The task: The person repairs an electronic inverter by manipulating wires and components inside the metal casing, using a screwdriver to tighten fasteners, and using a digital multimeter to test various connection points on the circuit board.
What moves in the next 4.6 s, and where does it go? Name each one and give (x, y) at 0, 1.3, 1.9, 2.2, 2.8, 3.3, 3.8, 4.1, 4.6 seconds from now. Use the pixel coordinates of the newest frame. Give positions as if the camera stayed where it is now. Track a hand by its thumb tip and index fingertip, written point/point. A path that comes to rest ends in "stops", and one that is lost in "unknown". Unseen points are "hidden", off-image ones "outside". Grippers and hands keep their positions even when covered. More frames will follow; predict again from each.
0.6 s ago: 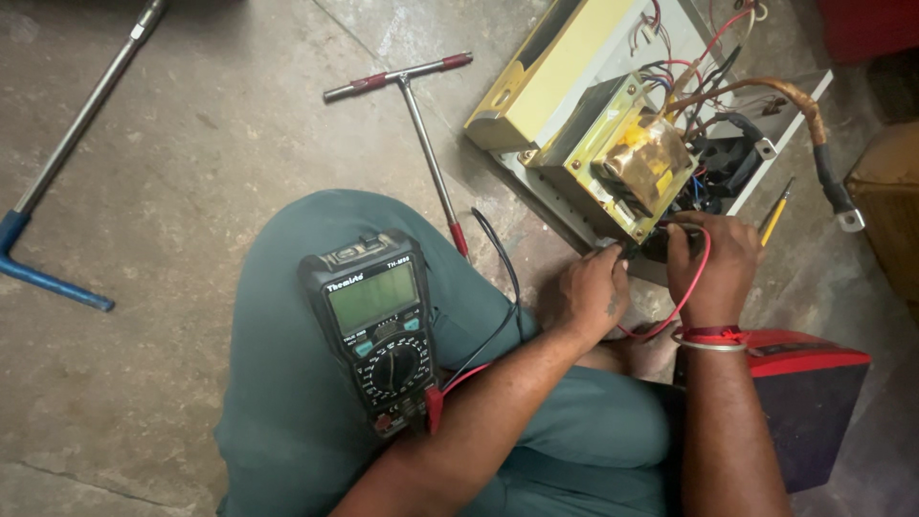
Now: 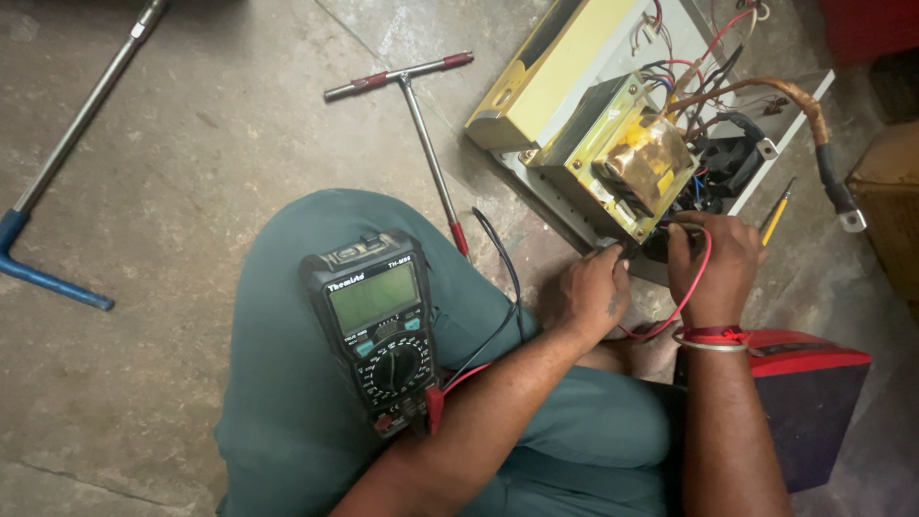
red multimeter probe with lead: (681, 227) (678, 226) (677, 227) (675, 227) (675, 229) (675, 227) (673, 228) (678, 231) (699, 234)
black multimeter probe with lead: (625, 253) (624, 251) (622, 253) (620, 253) (621, 255) (621, 254) (620, 255) (615, 257) (608, 264)
right hand: (672, 229)/(678, 227) (669, 229)/(676, 227) (668, 230)/(673, 230) (665, 229)/(671, 229) (665, 230)/(672, 230) (665, 232)/(672, 229) (664, 234)/(670, 230) (673, 234)/(681, 230) (707, 234)/(712, 230)

